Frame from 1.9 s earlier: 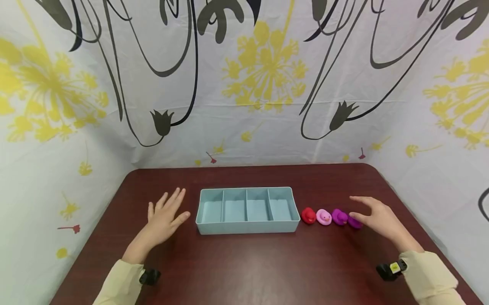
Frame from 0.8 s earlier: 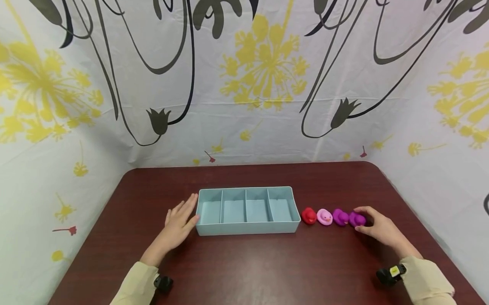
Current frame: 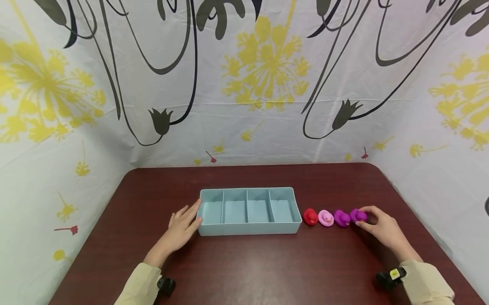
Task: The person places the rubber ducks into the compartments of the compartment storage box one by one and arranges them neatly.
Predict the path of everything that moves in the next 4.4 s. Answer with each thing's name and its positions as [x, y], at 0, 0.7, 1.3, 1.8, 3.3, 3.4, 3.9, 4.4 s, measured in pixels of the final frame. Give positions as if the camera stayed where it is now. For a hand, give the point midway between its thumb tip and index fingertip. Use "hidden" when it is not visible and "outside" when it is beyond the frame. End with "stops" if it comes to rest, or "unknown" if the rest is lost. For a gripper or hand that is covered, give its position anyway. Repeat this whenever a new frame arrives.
purple rubber duck: [358, 217] [357, 209] [344, 204] [334, 201] [291, 194] [288, 192] [275, 187] [261, 188]
right hand: [361, 218] [360, 209] [349, 206] [337, 203] [295, 195] [292, 194] [279, 189] [266, 189]

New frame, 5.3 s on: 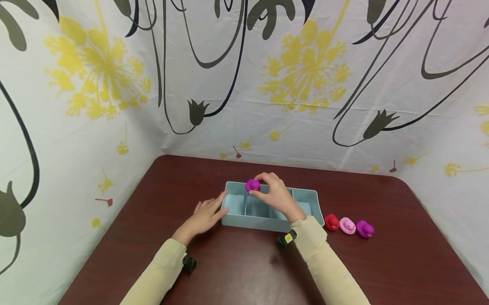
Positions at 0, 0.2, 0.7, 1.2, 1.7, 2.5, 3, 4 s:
purple rubber duck: [253, 186] [245, 189] [235, 197] [233, 200] [232, 201] stops
right hand: [256, 189] [248, 191] [236, 199] [237, 202] [237, 203] [235, 201] [238, 198] [261, 193]

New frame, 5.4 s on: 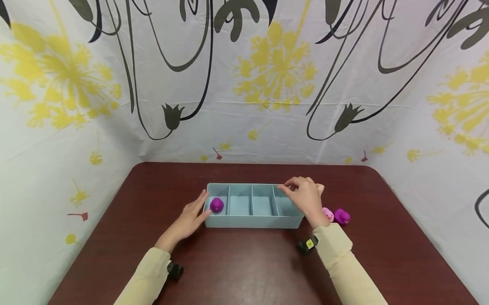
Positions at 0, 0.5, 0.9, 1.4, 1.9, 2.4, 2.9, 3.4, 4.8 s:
purple rubber duck: [342, 217] [342, 217] [342, 217] [342, 217] [342, 216] [342, 216] [343, 210] [337, 201] [297, 192]
right hand: [285, 188] [306, 193] [321, 199] [342, 209] [350, 217] [346, 216] [347, 210] [340, 201] [300, 193]

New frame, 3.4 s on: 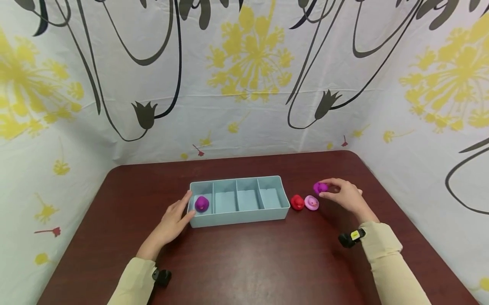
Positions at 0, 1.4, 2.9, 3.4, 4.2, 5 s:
purple rubber duck: [321, 188] [281, 183] [229, 193] [225, 198] [226, 201] [227, 202]
right hand: [324, 188] [285, 184] [233, 194] [227, 199] [230, 205] [227, 191]

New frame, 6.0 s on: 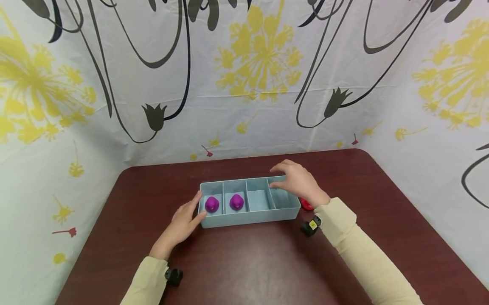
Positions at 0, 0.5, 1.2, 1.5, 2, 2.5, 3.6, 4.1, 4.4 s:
pink rubber duck: [323, 202] [323, 202] [323, 202] [323, 202] [323, 202] [323, 201] [308, 184] [294, 182] [280, 183]
right hand: [275, 180] [299, 178] [327, 192] [330, 198] [328, 202] [327, 201] [314, 184] [298, 182] [286, 184]

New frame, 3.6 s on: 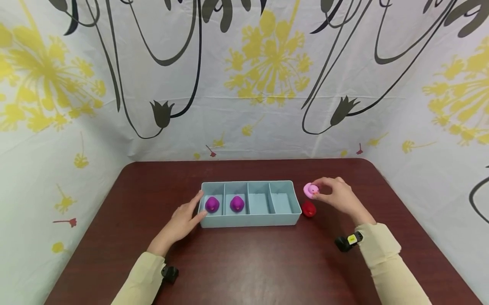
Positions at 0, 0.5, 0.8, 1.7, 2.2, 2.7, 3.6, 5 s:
pink rubber duck: [311, 191] [297, 187] [283, 188] [263, 194] [259, 199] [258, 202] stops
right hand: [317, 191] [301, 188] [288, 189] [268, 197] [262, 200] [261, 202] [262, 205] [288, 189]

